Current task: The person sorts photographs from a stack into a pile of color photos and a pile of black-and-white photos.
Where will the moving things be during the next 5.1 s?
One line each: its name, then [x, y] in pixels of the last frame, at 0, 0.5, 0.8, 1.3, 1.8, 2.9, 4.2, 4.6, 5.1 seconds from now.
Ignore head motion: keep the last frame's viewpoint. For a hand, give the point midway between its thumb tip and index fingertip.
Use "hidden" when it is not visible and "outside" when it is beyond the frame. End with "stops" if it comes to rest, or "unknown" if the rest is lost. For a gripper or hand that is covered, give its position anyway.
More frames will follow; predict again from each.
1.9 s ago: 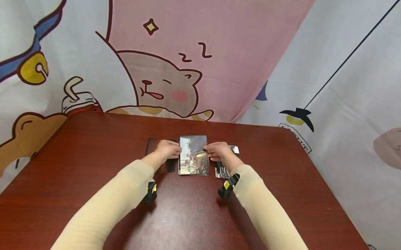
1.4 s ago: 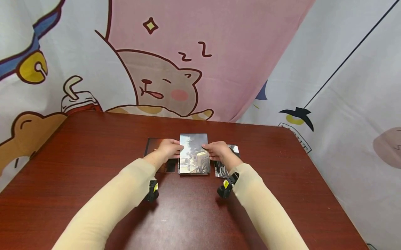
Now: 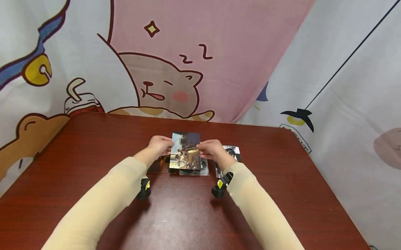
color photo of an outdoor scene: [185, 151] [178, 151] [176, 151] [169, 154] [163, 155] stops
black-and-white portrait photo: [199, 168] [199, 168] [199, 168] [199, 168] [199, 168] [199, 168] [199, 168] [195, 158] [194, 156]
left hand: [178, 142] [170, 142] [167, 142] [161, 145] [156, 145] [173, 143] [185, 150] stops
right hand: [202, 146] [195, 146] [192, 146] [186, 148] [181, 150] [197, 147] [211, 149] stops

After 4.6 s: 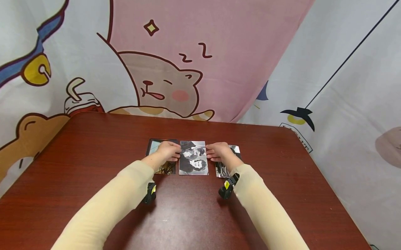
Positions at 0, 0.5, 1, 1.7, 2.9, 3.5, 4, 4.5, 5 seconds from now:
black-and-white portrait photo: [194, 157] [193, 155] [192, 153] [195, 151] [209, 151] [216, 151] [222, 153] [228, 156] [228, 158]
left hand: [185, 149] [183, 148] [186, 146] [188, 144] [199, 144] [208, 145] [214, 146] [218, 149] [219, 151]
right hand: [211, 147] [210, 147] [206, 147] [208, 145] [222, 145] [230, 146] [236, 150] [241, 152] [243, 154]

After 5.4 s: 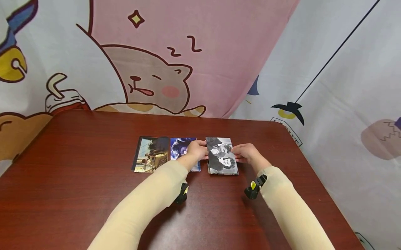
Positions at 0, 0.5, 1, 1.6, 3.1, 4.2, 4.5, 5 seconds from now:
left hand: [212, 148] [211, 149] [188, 143] [173, 143] [176, 140] [180, 143] [178, 142] [171, 141]
right hand: [236, 151] [238, 151] [225, 147] [207, 147] [204, 145] [202, 145] [200, 145] [195, 143]

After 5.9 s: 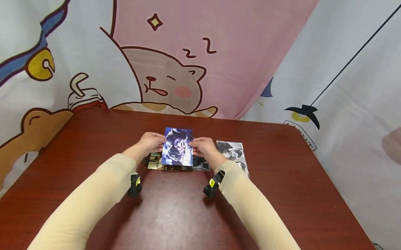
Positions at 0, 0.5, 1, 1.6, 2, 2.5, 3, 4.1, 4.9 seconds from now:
blue and purple color photo: [178, 147] [172, 148] [166, 150] stops
gray-toned black-and-white scene photo: [200, 162] [200, 162] [200, 162] [200, 162] [200, 162] [200, 162] [202, 152] [199, 149] [203, 149]
left hand: [170, 139] [164, 142] [159, 143] [164, 139] [179, 141] [188, 146] [187, 146] [190, 143] [192, 144]
right hand: [194, 143] [188, 146] [184, 147] [197, 143] [209, 144] [217, 144] [215, 146] [215, 143] [213, 145]

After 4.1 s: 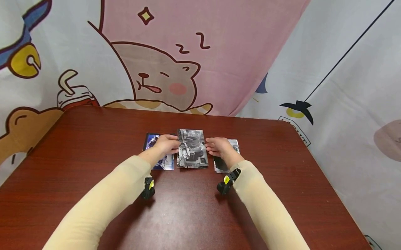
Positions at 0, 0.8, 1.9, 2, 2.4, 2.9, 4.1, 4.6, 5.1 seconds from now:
gray-toned black-and-white scene photo: [192, 148] [197, 148] [208, 149] [210, 149] [215, 149] [220, 150] [227, 154] [224, 159] [224, 159]
left hand: [185, 141] [186, 142] [199, 142] [201, 142] [206, 143] [211, 144] [217, 149] [210, 142] [186, 137]
right hand: [211, 141] [208, 143] [223, 143] [224, 143] [229, 144] [234, 144] [242, 148] [243, 146] [227, 143]

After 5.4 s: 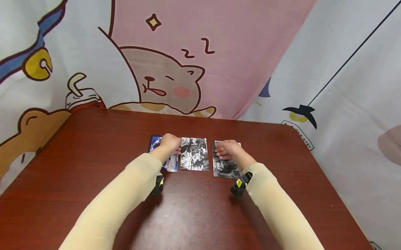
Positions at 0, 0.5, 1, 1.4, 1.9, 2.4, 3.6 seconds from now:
high-contrast black-and-white group photo: [194, 154] [194, 154] [193, 153] [196, 151] [194, 149] [196, 147] [218, 151]
left hand: [184, 142] [184, 144] [185, 144] [192, 143] [190, 141] [191, 140] [208, 144]
right hand: [221, 145] [215, 145] [213, 147] [214, 147] [209, 148] [212, 146] [232, 148]

